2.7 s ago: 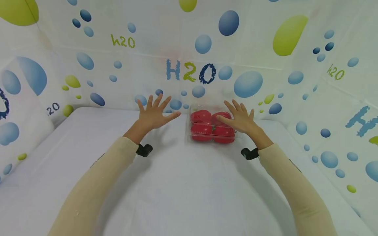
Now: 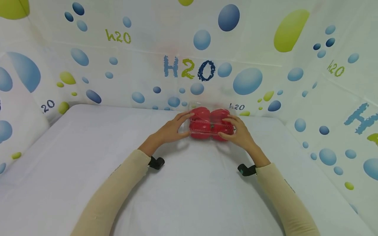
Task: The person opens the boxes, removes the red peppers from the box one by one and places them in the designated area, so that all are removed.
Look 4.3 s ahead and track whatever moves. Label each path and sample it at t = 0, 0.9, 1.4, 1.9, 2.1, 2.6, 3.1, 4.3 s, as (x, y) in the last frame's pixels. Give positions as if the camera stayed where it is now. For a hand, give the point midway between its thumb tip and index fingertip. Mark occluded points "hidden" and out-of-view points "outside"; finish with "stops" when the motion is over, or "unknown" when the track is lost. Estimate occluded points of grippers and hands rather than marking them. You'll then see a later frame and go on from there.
right hand: (216, 127) (217, 128) (218, 128) (220, 128) (220, 128) (220, 128) (223, 127) (226, 128)

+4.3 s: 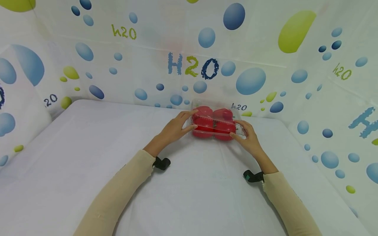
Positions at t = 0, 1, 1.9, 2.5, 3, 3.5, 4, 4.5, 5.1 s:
right hand: (228, 127) (230, 127) (233, 126) (234, 124) (236, 123) (236, 124) (235, 126) stops

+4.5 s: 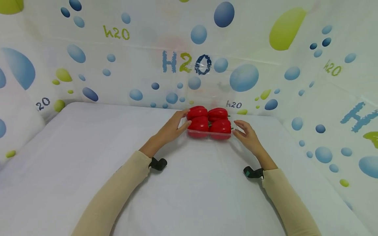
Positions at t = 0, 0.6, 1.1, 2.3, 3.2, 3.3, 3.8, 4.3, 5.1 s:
left hand: (186, 117) (191, 120) (196, 122) (200, 123) stops

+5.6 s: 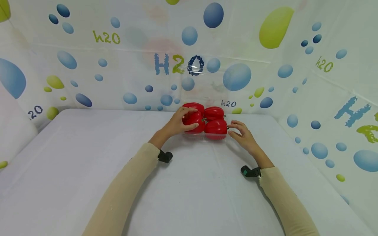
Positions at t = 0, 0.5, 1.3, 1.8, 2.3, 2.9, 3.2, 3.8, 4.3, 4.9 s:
red bell pepper: (193, 121) (193, 122) (194, 122) (194, 122) (192, 121) (191, 118) (189, 116) (187, 113) (182, 112) (175, 113)
left hand: (193, 119) (193, 119) (194, 119) (193, 119) (192, 118) (189, 116) (188, 114) (184, 110) (180, 110) (172, 111)

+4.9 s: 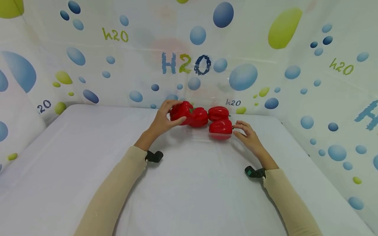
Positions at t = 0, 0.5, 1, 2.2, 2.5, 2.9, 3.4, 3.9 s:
red bell pepper: (181, 113) (180, 116) (178, 117) (172, 119) stops
left hand: (178, 110) (176, 112) (173, 113) (167, 115) stops

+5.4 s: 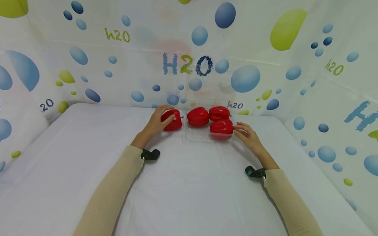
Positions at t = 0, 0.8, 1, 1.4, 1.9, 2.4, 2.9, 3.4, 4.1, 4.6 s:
left hand: (169, 112) (175, 108) (176, 108) (180, 110) (188, 114) (197, 117) (204, 119) (211, 119) (216, 124) (218, 126)

